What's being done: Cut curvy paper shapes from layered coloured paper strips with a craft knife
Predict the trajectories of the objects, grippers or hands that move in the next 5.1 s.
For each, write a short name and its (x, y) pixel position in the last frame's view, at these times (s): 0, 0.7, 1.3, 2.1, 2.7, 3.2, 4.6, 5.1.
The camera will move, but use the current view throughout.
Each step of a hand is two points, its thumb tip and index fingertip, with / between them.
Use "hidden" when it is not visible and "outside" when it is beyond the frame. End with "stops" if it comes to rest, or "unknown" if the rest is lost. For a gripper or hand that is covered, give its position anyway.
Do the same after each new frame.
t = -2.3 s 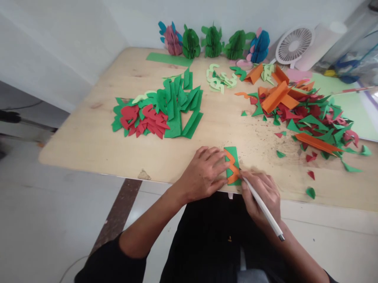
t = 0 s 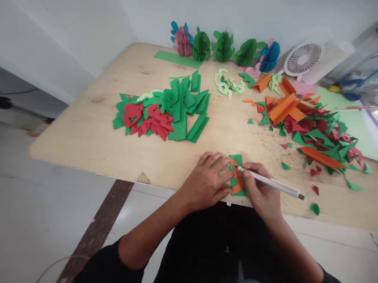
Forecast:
white pen: (270, 182) (264, 178) (261, 179) (265, 186) (270, 190) (262, 193) (267, 179) (267, 179)

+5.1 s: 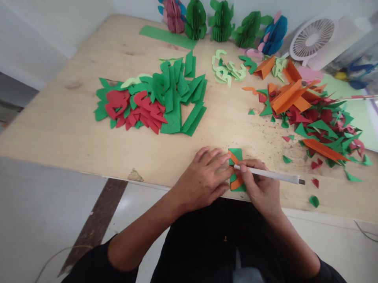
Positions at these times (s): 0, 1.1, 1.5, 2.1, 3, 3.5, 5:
white pen: (269, 175) (270, 175) (271, 176) (273, 175) (274, 177) (273, 177) (278, 181)
right hand: (241, 167)/(237, 169) (242, 167)/(238, 168) (244, 167)/(240, 169) (245, 165)/(241, 168) (246, 166)/(241, 170) (245, 167)/(241, 169) (249, 167)/(244, 161)

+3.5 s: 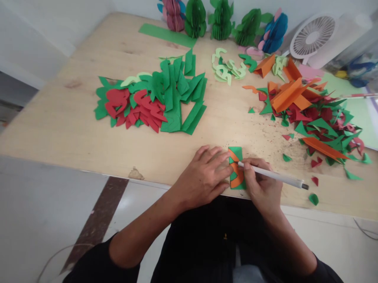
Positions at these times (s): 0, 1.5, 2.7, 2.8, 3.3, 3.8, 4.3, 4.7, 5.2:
white pen: (273, 175) (277, 179) (265, 210) (265, 210) (265, 209) (264, 209) (274, 196) (269, 191) (269, 192)
left hand: (228, 182)/(232, 171) (227, 183)/(231, 172) (227, 195)/(233, 180) (225, 199)/(233, 183) (223, 203)/(231, 185) (220, 201)/(231, 185) stops
right hand: (245, 165)/(241, 168) (249, 165)/(244, 160) (247, 183)/(240, 173) (247, 183)/(240, 174) (246, 182)/(239, 175) (246, 183)/(239, 175) (246, 180)/(239, 177) (242, 179)/(238, 178) (241, 178)/(237, 177)

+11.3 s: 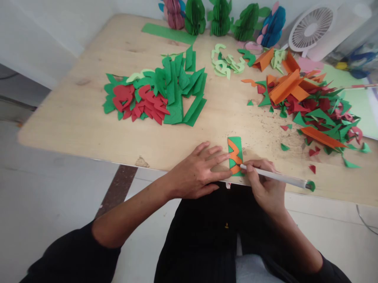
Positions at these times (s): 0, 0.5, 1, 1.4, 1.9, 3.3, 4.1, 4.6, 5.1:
white pen: (275, 176) (269, 181) (278, 179) (266, 190) (265, 192) (250, 171) (280, 181) (279, 180) (275, 177)
curvy orange paper template: (234, 156) (234, 157) (234, 157) (234, 158) (239, 160) (243, 163) (263, 165) stops
folded green paper strip: (236, 155) (236, 155) (236, 155) (237, 155) (239, 158) (240, 159) (244, 159) (245, 161) (246, 155)
left hand: (218, 185)/(235, 172) (217, 185)/(231, 173) (217, 185)/(233, 174) (218, 186)/(232, 174) (227, 165)/(229, 160) (231, 159)/(230, 159) (237, 176)/(237, 167) (238, 176)/(240, 162) (236, 168)/(237, 157)
right hand: (248, 166)/(244, 169) (242, 170)/(239, 174) (249, 167)/(244, 165) (246, 171)/(240, 164) (248, 172)/(242, 164) (249, 158)/(245, 155) (270, 165)/(271, 160) stops

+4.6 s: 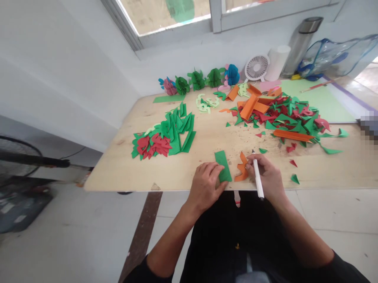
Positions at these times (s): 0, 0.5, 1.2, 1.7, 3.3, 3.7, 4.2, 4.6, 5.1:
white pen: (258, 176) (256, 175) (256, 177) (256, 178) (253, 180) (253, 178) (250, 169) stops
folded green paper strip: (223, 166) (221, 162) (211, 151) (190, 137) hidden hidden (200, 126) (200, 126) hidden
pair of folded orange paper strips: (251, 107) (251, 107) (251, 107) (251, 107) (223, 123) (219, 130) stops
folded orange paper strip: (233, 94) (233, 94) (233, 94) (233, 94) (233, 94) (233, 94) (231, 104) (229, 115) hidden
left hand: (226, 181)/(225, 170) (223, 175)/(223, 166) (198, 154)/(202, 155) (183, 144)/(187, 143) (218, 124)/(215, 130) (226, 107)/(223, 103) unknown

